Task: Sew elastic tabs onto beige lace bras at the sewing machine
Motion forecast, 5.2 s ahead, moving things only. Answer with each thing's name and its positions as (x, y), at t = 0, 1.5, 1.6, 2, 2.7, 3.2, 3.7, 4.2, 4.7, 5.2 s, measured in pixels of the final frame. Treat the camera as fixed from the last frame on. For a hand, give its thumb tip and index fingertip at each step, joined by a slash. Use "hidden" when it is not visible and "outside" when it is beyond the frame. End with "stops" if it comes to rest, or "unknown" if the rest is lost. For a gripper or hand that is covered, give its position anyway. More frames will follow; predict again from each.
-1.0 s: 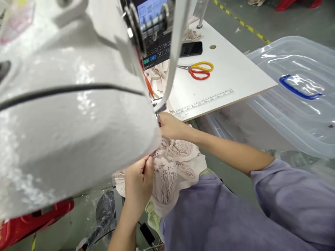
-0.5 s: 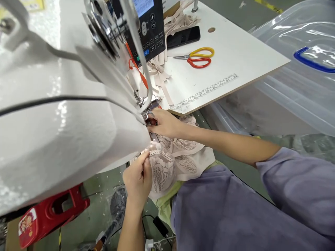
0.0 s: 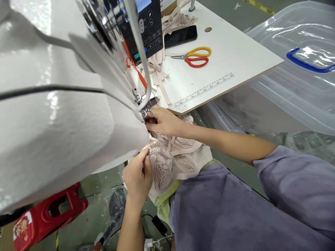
beige lace bra: (167, 165) (180, 154) (171, 156) (168, 157) (169, 155) (182, 165) (179, 166) (168, 165) (160, 177) (169, 174)
left hand: (145, 157)/(146, 150) (166, 157)/(155, 144) (156, 157)/(144, 146) (137, 149)/(140, 152) (143, 145)/(139, 148) (165, 156)/(167, 155) (176, 178)/(173, 183) (144, 167)/(143, 163) (173, 177)/(174, 172) (166, 176)/(170, 170)

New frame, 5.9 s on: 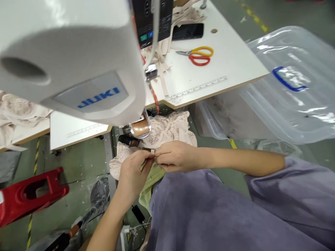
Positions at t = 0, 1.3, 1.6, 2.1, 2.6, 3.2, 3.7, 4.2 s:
beige lace bra: (149, 146) (148, 149) (147, 148) (150, 147) (149, 142) (147, 143) (152, 135) (162, 135)
left hand: (149, 159)/(153, 158) (151, 152)/(153, 150) (150, 150)/(151, 150) (148, 145)/(149, 148) (132, 142)/(139, 133) (125, 140)/(138, 133) (136, 135)/(138, 129) (136, 135)/(140, 128)
right hand: (158, 162)/(160, 167) (157, 142)/(157, 146) (158, 147)/(155, 151) (154, 144)/(151, 146) (142, 128)/(151, 131) (143, 131)/(139, 127) (146, 122)/(137, 117) (143, 116)/(132, 115)

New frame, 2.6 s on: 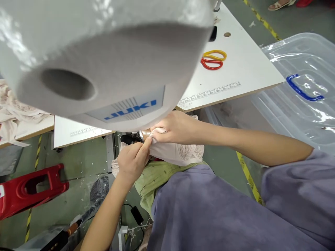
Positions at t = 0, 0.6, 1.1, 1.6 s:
beige lace bra: (163, 149) (160, 149) (166, 141) (178, 142)
left hand: (144, 147)/(152, 138) (136, 144)/(150, 138) (149, 140)/(151, 133) (148, 140)/(153, 133)
right hand: (156, 133)/(166, 137) (157, 136)/(152, 132) (160, 126)/(150, 121) (157, 120)/(146, 119)

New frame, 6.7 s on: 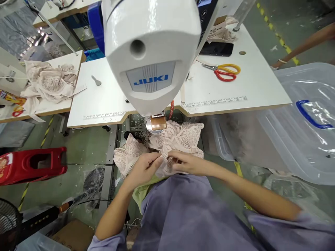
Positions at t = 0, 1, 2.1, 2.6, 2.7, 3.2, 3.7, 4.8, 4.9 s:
beige lace bra: (160, 153) (162, 155) (170, 150) (167, 156) (166, 154) (165, 154) (171, 149) (172, 132) (172, 129)
red and yellow scissors: (222, 71) (222, 71) (213, 122) (184, 151) (189, 153) (179, 151) (207, 114) (207, 79) (207, 79)
left hand: (162, 158)/(158, 168) (157, 145)/(160, 146) (163, 139)/(163, 142) (161, 144)/(164, 149) (159, 142)/(161, 149) (160, 142)/(162, 149) (157, 142)/(157, 141) (161, 129)/(161, 126) (158, 128)/(159, 124)
right hand: (169, 161)/(163, 160) (160, 146)/(156, 140) (212, 128)/(209, 119) (185, 158)/(179, 149) (188, 159)/(183, 150) (179, 160)/(175, 149) (204, 121)/(202, 114) (167, 109)/(170, 110) (164, 106)/(167, 107)

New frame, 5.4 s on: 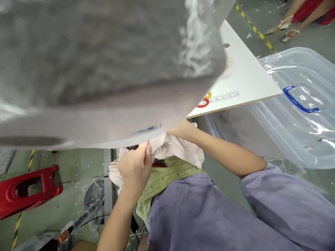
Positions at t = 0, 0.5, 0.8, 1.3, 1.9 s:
right hand: (147, 120)/(151, 119) (147, 119)/(151, 118) (149, 119)/(149, 118) (153, 119)/(152, 119) (156, 117)/(157, 118)

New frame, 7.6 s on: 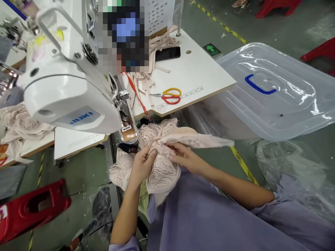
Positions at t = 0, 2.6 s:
beige lace bra: (170, 157) (171, 145)
left hand: (156, 149)/(160, 151) (155, 149)/(159, 143)
right hand: (168, 155)/(164, 145) (180, 142)/(171, 142)

